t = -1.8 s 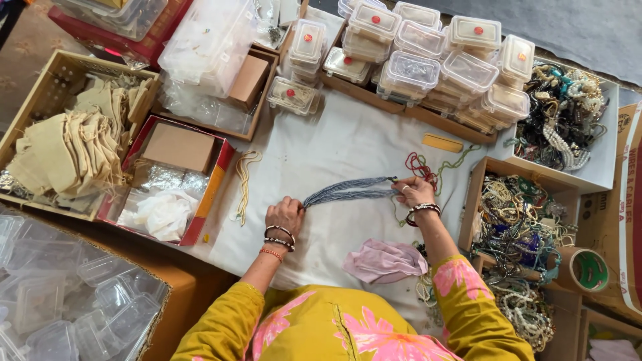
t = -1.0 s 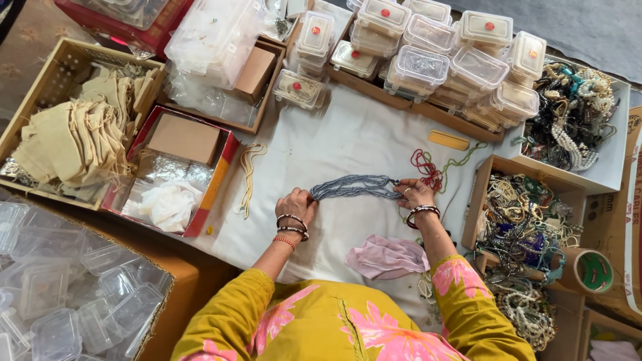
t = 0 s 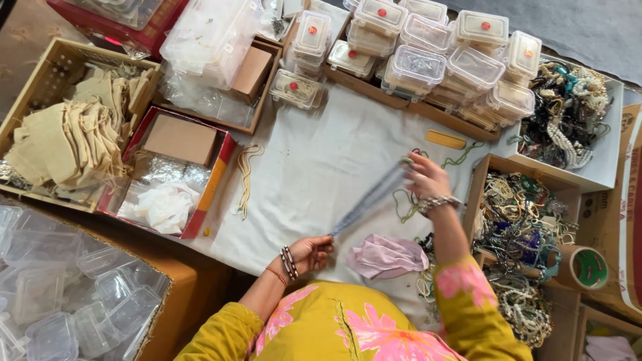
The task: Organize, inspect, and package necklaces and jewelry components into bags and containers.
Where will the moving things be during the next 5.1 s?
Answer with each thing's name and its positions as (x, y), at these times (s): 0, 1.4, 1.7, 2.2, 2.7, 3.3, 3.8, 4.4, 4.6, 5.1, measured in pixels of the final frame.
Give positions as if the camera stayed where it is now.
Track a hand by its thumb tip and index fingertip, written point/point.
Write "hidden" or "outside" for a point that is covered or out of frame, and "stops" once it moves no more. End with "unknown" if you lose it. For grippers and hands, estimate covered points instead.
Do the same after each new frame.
blue multi-strand bead necklace: (372, 199) (341, 190) (342, 190) (343, 184) (332, 203) (336, 197) (332, 202) (350, 185) (335, 201) (351, 185)
pink cloth: (387, 257) (381, 255) (381, 245) (303, 207) (334, 166) (352, 157) (333, 172) (311, 196) (342, 170) (333, 199)
left hand: (328, 237)/(329, 243) (316, 235)/(312, 234) (311, 235)/(307, 232) (305, 233)/(300, 229) stops
right hand: (413, 172)/(410, 154) (374, 272)/(366, 246) (398, 242)/(388, 233) (329, 225)/(311, 217) (353, 189)/(337, 175) (369, 178)/(354, 166) (358, 192)/(343, 182) (336, 217)/(320, 208) (366, 192)/(348, 182) (360, 217)/(344, 208)

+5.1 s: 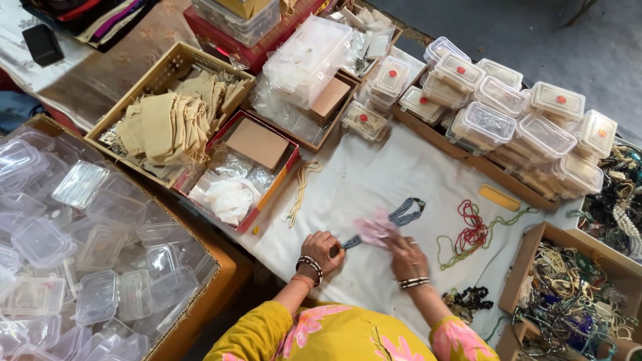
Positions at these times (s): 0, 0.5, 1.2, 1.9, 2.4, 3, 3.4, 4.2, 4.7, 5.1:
blue multi-strand bead necklace: (396, 218) (386, 222) (380, 225) (380, 225) (380, 225) (380, 225) (380, 225) (380, 225) (378, 227) (366, 223)
pink cloth: (375, 228) (442, 243) (432, 256) stops
beige drawstring pouch: hidden hidden (162, 126) (162, 126) (154, 122) (149, 119) (277, 148) (314, 201) stops
left hand: (342, 250)/(336, 249) (344, 249)/(337, 248) (209, 172)/(206, 165) (181, 142)/(179, 141) (175, 134)/(168, 133) (160, 128)/(157, 128) (259, 144)/(268, 144) (338, 225)/(344, 217) (340, 246)/(346, 240) (371, 241)/(376, 190)
right hand: (398, 251)/(383, 238) (445, 264)/(447, 248) (410, 284)/(417, 261) (407, 283)/(415, 259) (406, 289)/(416, 267) (403, 290)/(413, 268) (404, 291)/(413, 269) (405, 254)/(393, 230) (408, 220)/(408, 210) (377, 224)/(377, 206)

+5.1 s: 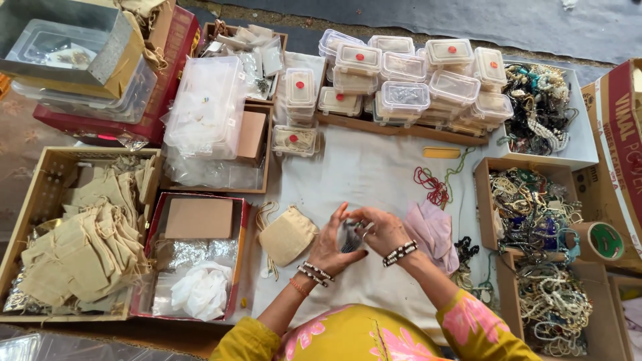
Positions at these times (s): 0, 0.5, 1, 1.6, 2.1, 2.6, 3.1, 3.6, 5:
blue multi-strand bead necklace: (351, 237) (365, 228) (328, 254) (329, 244) (335, 258) (372, 256) (368, 263) (374, 270) (400, 280)
beige drawstring pouch: (287, 236) (287, 236) (287, 236) (287, 236) (287, 236) (287, 236) (269, 236) (304, 223) (323, 239)
left hand: (364, 252)/(345, 203) (350, 254)/(355, 254) (321, 229)/(333, 229) (318, 229)/(334, 226) (333, 238)/(339, 242) (374, 262)/(375, 247) (304, 224)/(309, 217) (297, 219)/(301, 200) (348, 256)/(352, 255)
right hand: (359, 230)/(352, 214) (406, 204)/(407, 194) (343, 280)/(334, 269) (347, 262)/(340, 251) (342, 248)/(341, 237) (372, 234)/(354, 240) (372, 240)/(363, 248) (375, 251)/(368, 256) (396, 260)/(390, 269)

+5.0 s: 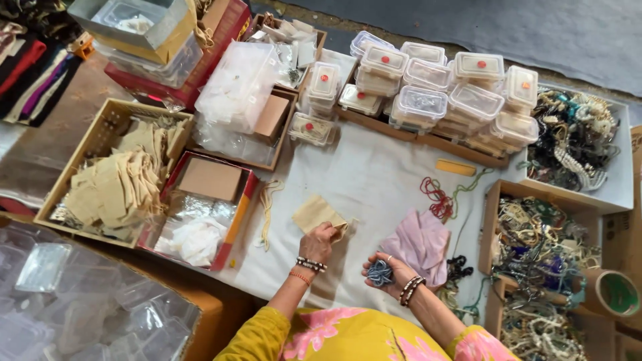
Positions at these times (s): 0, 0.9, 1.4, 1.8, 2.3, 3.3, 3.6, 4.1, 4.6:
blue multi-strand bead necklace: (379, 273) (350, 242) (353, 242) (358, 247) (366, 250) hidden hidden hidden hidden
beige drawstring pouch: (319, 218) (325, 235) (331, 233) (331, 235) (344, 238) (359, 254) (375, 249) (368, 248) (372, 255)
left hand: (332, 233)/(337, 234) (345, 250)/(343, 230) (349, 250)/(348, 232) (346, 258)/(356, 237) (352, 259)/(365, 240) (349, 250)/(368, 243) (364, 265)/(370, 244) (361, 256)/(366, 250) (363, 254)/(370, 249)
right hand: (380, 254)/(373, 260) (362, 245)/(354, 226) (358, 248)/(362, 232) (360, 256)/(365, 230) (360, 254)/(371, 232) (372, 262)/(367, 251) (394, 244)/(385, 238) (376, 253)/(372, 245) (382, 253)/(378, 241)

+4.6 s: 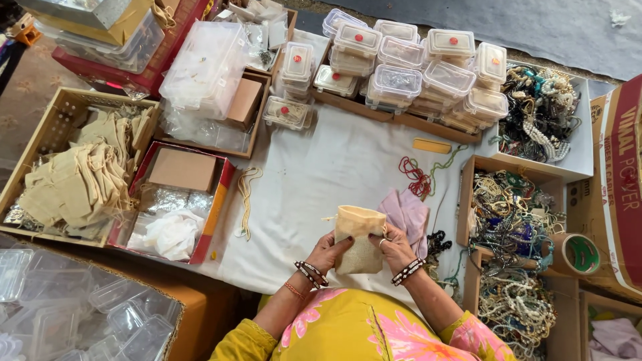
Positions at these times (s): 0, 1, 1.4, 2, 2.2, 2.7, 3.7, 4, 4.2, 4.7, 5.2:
pink cloth: (405, 220) (405, 220) (397, 215) (395, 263) (396, 275) (409, 254) stops
beige drawstring pouch: (359, 240) (352, 235) (338, 246) (328, 243) (330, 249) (352, 240) (360, 233) (362, 233) (363, 234) (358, 239) (354, 240)
clear plastic lidded container: (148, 340) (148, 340) (148, 340) (148, 340) (148, 340) (148, 340) (166, 308) (135, 305) (106, 293) (290, 213) (310, 221)
left hand: (351, 240)/(357, 233) (328, 223)/(344, 230) (336, 244)/(333, 237) (320, 236)/(317, 233) (325, 242)/(323, 237) (310, 231)/(308, 216) (181, 313)/(155, 304) (152, 301)/(134, 293) (109, 291)/(85, 289) (285, 228)/(283, 220) (310, 237)/(299, 214)
right hand: (369, 237)/(365, 224) (364, 249)/(360, 232) (374, 232)/(376, 217) (410, 260)/(402, 255) (389, 270)/(381, 250) (356, 242)/(354, 234) (365, 231)/(363, 228) (366, 231)/(364, 229) (367, 232)/(365, 229) (362, 237)/(361, 235) (358, 240)/(357, 237)

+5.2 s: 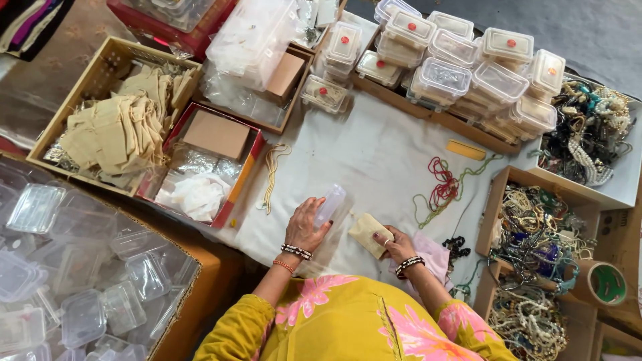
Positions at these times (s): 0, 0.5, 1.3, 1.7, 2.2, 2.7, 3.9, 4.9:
beige drawstring pouch: (370, 234) (369, 235) (356, 223) (348, 227) (347, 226) (351, 231) (355, 235) (362, 246)
clear plastic lidded container: (332, 207) (338, 215) (353, 219) (348, 221) (347, 219) (350, 224) (354, 232) (362, 241)
left hand: (329, 223)/(322, 198) (335, 231)/(329, 202) (341, 213)/(350, 204) (335, 220)/(334, 208) (333, 221)/(331, 208) (338, 230)/(338, 211) (340, 233)/(348, 228) (351, 239)/(356, 220)
right hand: (375, 234)/(373, 231) (375, 235)/(373, 232) (361, 224)/(360, 210) (353, 226)/(355, 213) (365, 230)/(360, 219) (357, 245)/(360, 236) (372, 244)/(377, 216) (378, 241)/(377, 225)

